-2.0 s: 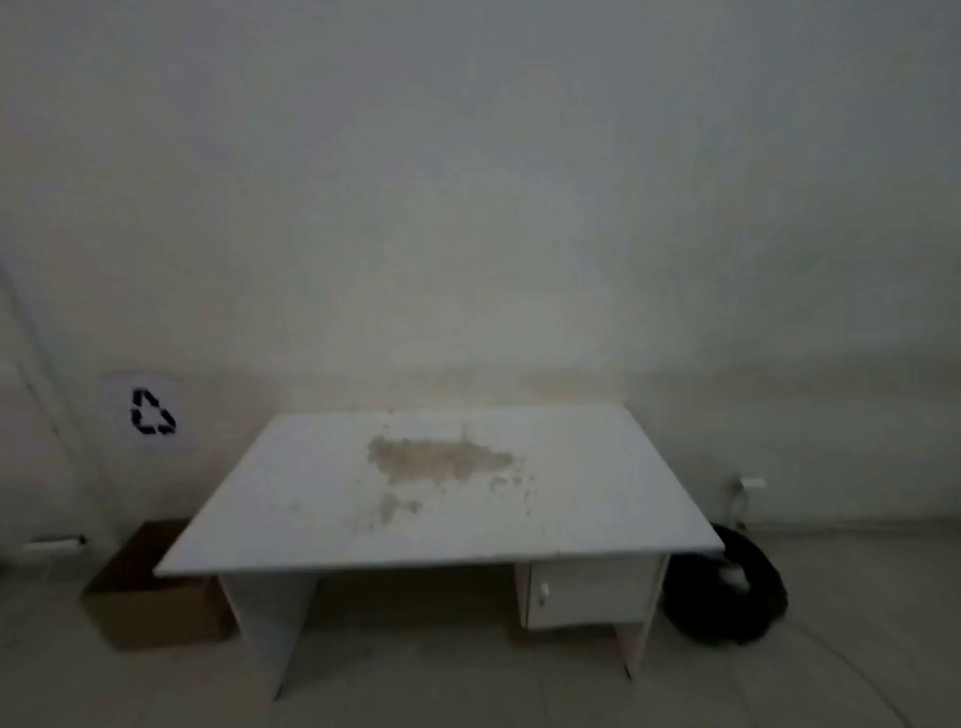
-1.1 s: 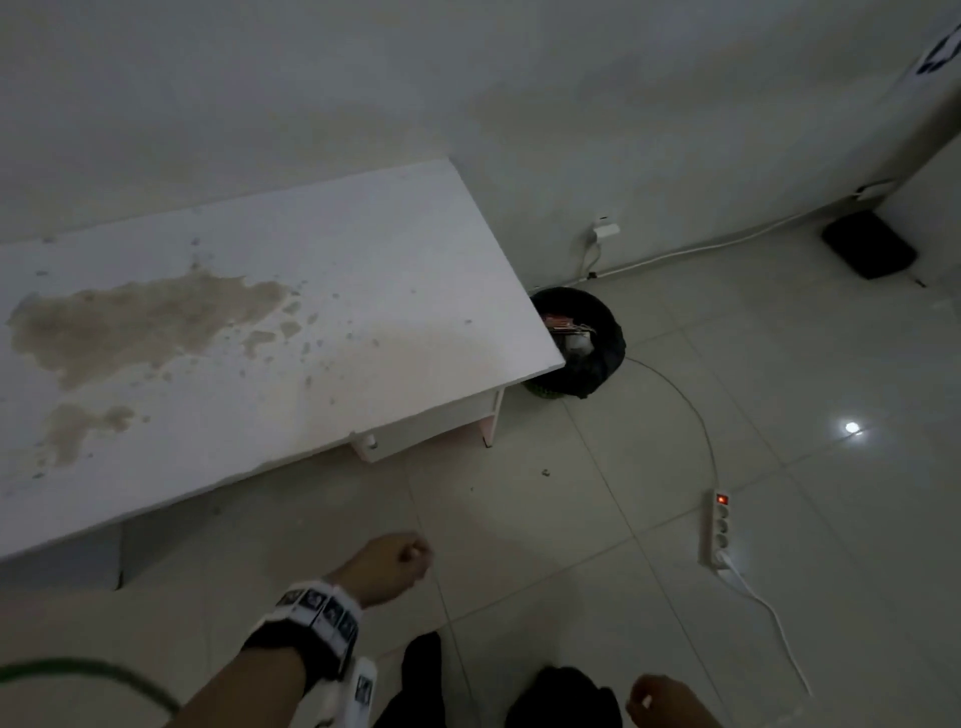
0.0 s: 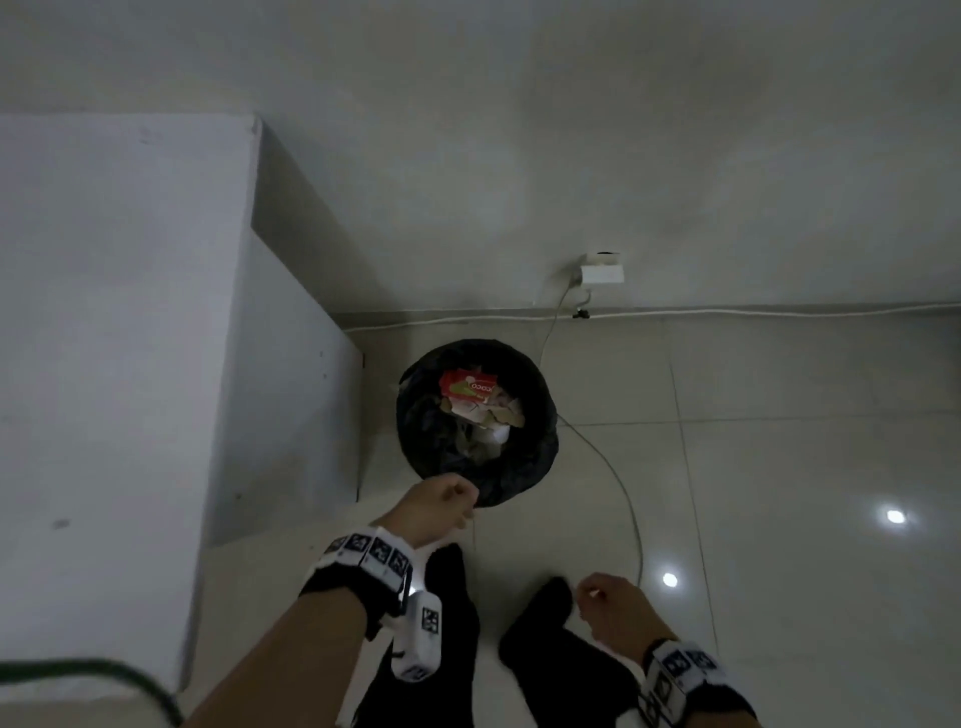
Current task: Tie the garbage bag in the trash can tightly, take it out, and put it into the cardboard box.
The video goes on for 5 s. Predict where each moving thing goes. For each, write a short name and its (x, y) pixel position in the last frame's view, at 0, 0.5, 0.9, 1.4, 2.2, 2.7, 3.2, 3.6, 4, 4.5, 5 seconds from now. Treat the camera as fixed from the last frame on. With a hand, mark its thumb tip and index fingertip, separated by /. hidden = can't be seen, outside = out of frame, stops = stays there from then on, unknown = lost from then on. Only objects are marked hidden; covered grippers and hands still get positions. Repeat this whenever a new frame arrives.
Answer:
black garbage bag with red drawstring: (478, 420) (476, 425) (467, 415) (457, 412) (452, 405) (455, 401) (468, 402) (496, 401) (487, 398) (481, 388) (523, 399)
left hand: (475, 492)/(479, 501) (419, 447)/(404, 443) (394, 437)/(413, 443) (388, 440)/(392, 453) (362, 426)/(389, 420) (347, 401)/(344, 398) (407, 390)/(404, 391) (482, 397)/(458, 396) (398, 372)/(396, 364) (314, 366)/(315, 383) (517, 342)/(504, 316)
right hand: (578, 603)/(576, 617) (556, 415)/(548, 430) (535, 411)/(524, 429) (539, 404)/(520, 408) (535, 386)/(517, 389) (526, 346)/(520, 344) (501, 436)/(509, 447) (548, 371)/(550, 373) (559, 349)/(562, 344) (618, 299)/(612, 305) (560, 319)/(571, 336)

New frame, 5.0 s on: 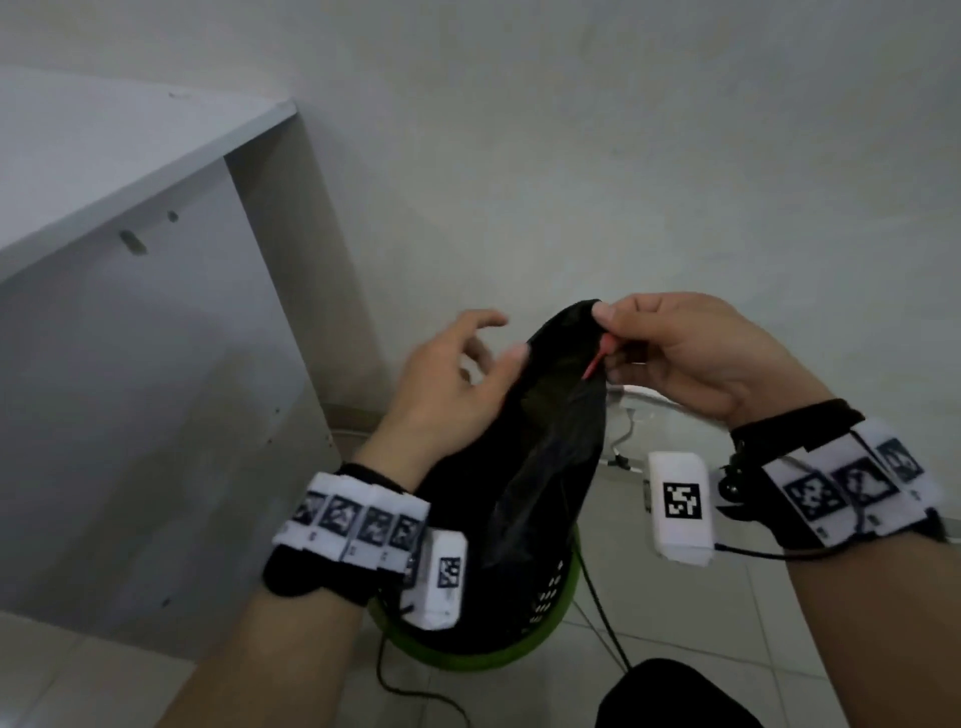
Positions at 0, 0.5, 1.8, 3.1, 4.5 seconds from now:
black garbage bag with red drawstring: (518, 473) (566, 488) (426, 561) (480, 540) (465, 528)
left hand: (521, 350)/(508, 318) (630, 363)/(616, 310) (256, 232)/(266, 167) (465, 354)/(482, 394) (479, 417)/(485, 419)
right hand: (591, 311)/(607, 334) (630, 275)/(633, 263) (354, 456)/(382, 489) (479, 400)/(459, 388) (495, 379)/(513, 407)

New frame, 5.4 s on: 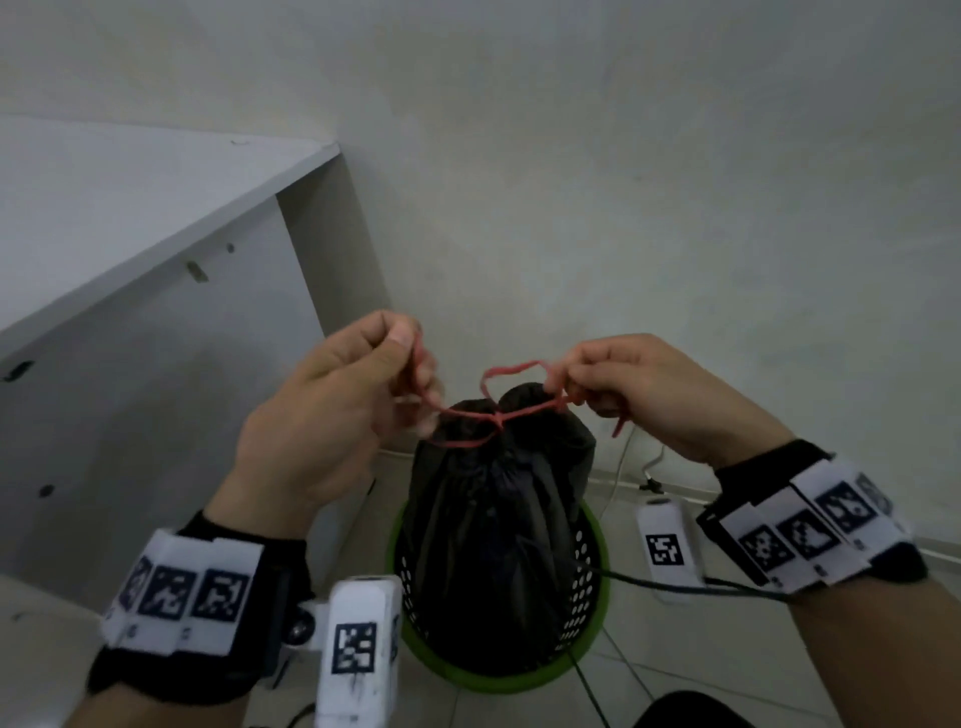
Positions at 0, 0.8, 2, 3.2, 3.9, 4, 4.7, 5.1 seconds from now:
black garbage bag with red drawstring: (495, 533) (524, 527) (503, 566) (497, 550) (502, 558) (504, 561) (509, 555) (499, 546)
left hand: (416, 328)/(420, 356) (499, 453)/(509, 424) (482, 500)/(500, 504) (494, 567)/(496, 528) (450, 491)/(471, 498) (463, 495)/(486, 515) (506, 562)/(517, 585) (512, 581)/(516, 572)
right hand: (569, 375)/(551, 396) (565, 435)/(569, 399) (489, 560)/(487, 509) (494, 526)/(509, 554) (519, 554)/(522, 569) (522, 559)/(519, 580) (542, 584)/(556, 591) (514, 551)/(514, 574)

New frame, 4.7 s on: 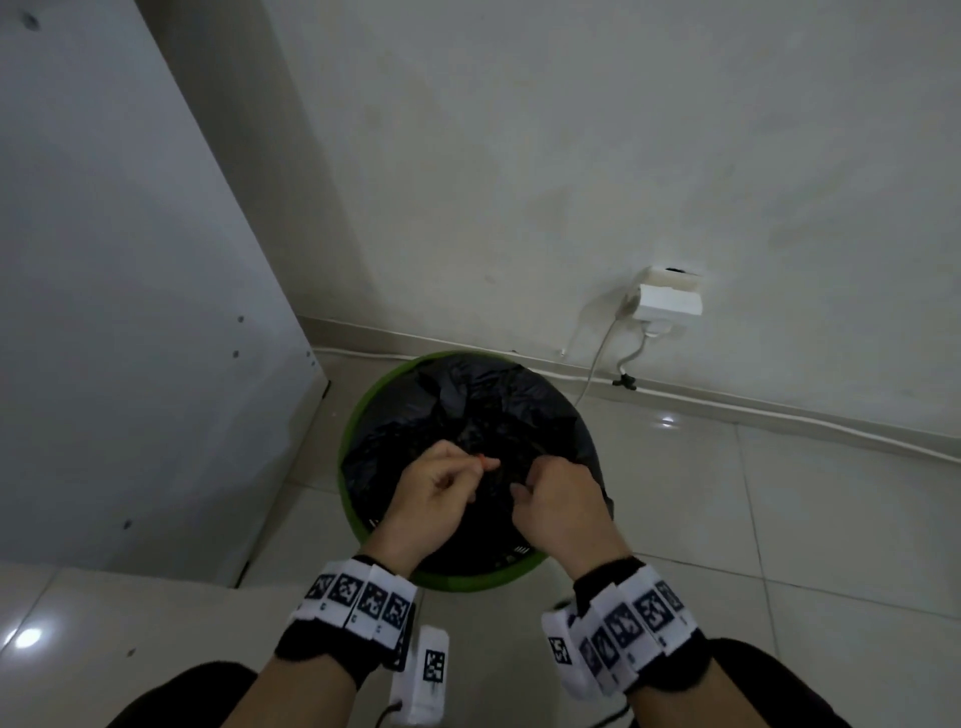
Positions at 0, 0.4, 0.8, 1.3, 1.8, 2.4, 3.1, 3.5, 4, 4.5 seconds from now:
left hand: (475, 465)/(487, 489) (482, 484)/(486, 476) (475, 469)/(480, 478) (458, 459)/(477, 441) (486, 478)/(501, 495) (453, 469)/(454, 464) (409, 474)/(423, 439) (326, 446)/(322, 411) (449, 492)/(450, 443) (408, 438)/(414, 422)
right hand: (514, 486)/(529, 493) (484, 453)/(484, 477) (498, 462)/(491, 468) (489, 480)/(479, 470) (477, 467)/(468, 461) (484, 499)/(470, 511) (541, 486)/(518, 480) (606, 435)/(583, 427) (484, 454)/(470, 449) (449, 461)/(458, 481)

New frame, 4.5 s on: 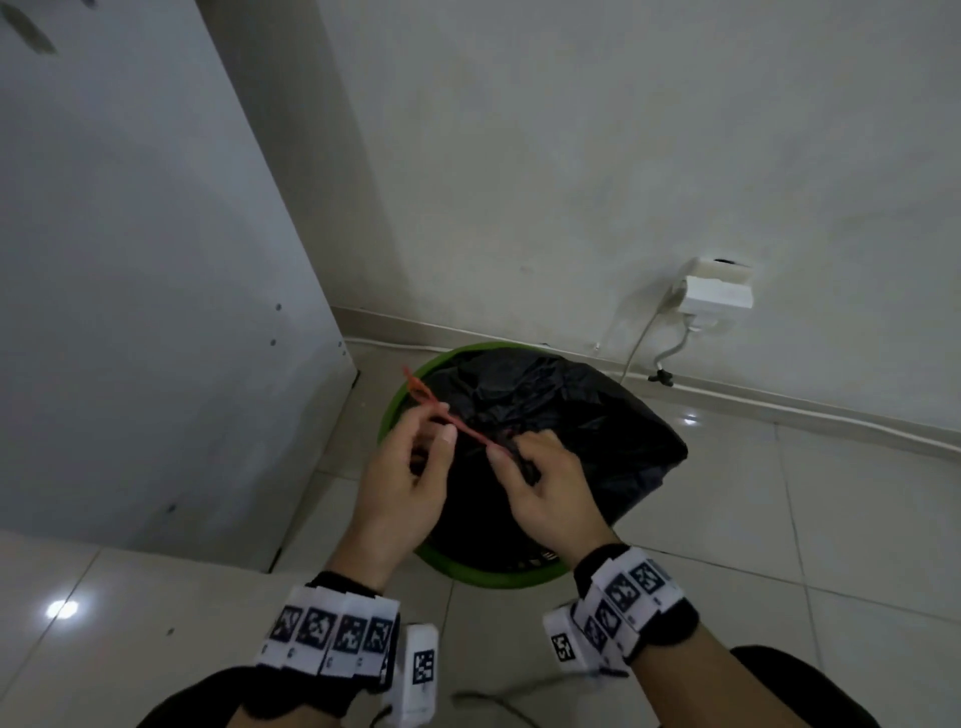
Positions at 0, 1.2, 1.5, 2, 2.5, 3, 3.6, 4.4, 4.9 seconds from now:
black garbage bag with red drawstring: (529, 447) (516, 424) (524, 442) (546, 343) hidden hidden hidden hidden hidden
green perforated plastic trash can: (503, 473) (529, 462) (529, 475) (519, 472) (423, 403) (423, 403) (423, 403) hidden hidden
left hand: (452, 430)/(458, 414) (425, 459)/(447, 482) (426, 470)/(431, 490) (415, 486)/(421, 500) outside/(99, 618) unknown
right hand: (492, 455)/(501, 476) (498, 383)/(543, 415) (524, 323)/(560, 384) outside/(590, 59) unknown

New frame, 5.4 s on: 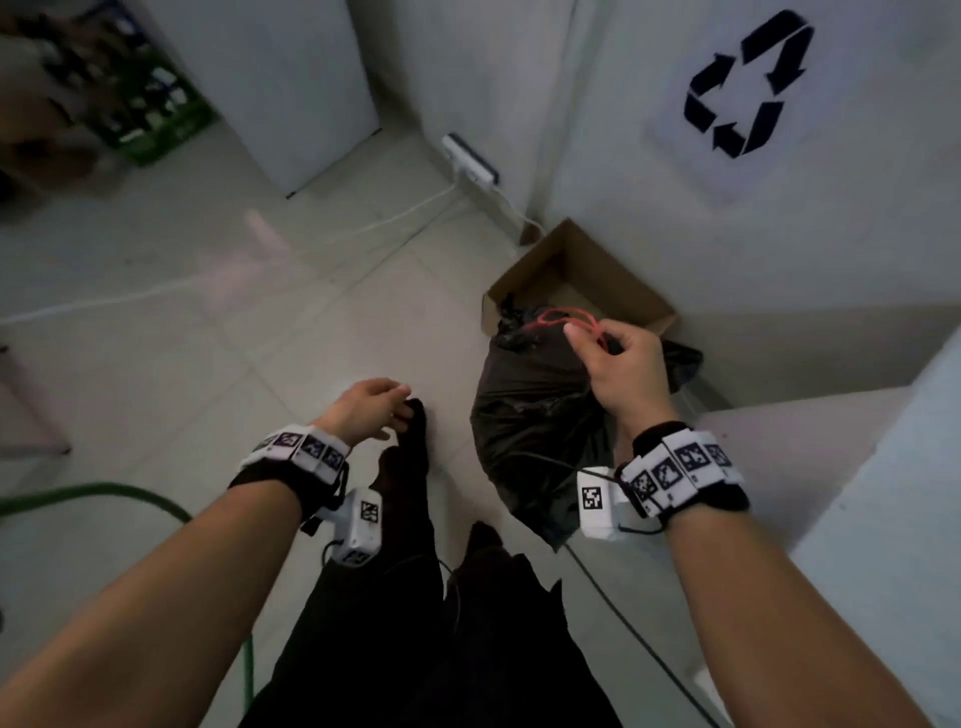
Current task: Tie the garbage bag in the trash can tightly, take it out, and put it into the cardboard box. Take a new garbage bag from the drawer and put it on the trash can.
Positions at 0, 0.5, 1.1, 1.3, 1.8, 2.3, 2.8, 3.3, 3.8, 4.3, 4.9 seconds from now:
black garbage bag with red drawstring: (548, 420) (594, 227) (559, 289) (559, 301) (558, 313) (574, 317) (574, 317) (574, 317) hidden hidden hidden
left hand: (407, 389)/(411, 398) (514, 269)/(512, 278) (517, 288)/(519, 254) (521, 286)/(524, 252) (525, 288)/(525, 252) (472, 308)/(465, 298) (442, 369)/(442, 367) (618, 683)/(615, 659) outside outside outside
right hand: (567, 326)/(593, 365) (625, 182)/(633, 214) (586, 227)/(591, 255) (580, 276)/(587, 273) (576, 294)/(581, 294) (618, 268)/(620, 277) (577, 454)/(572, 454) outside outside outside outside

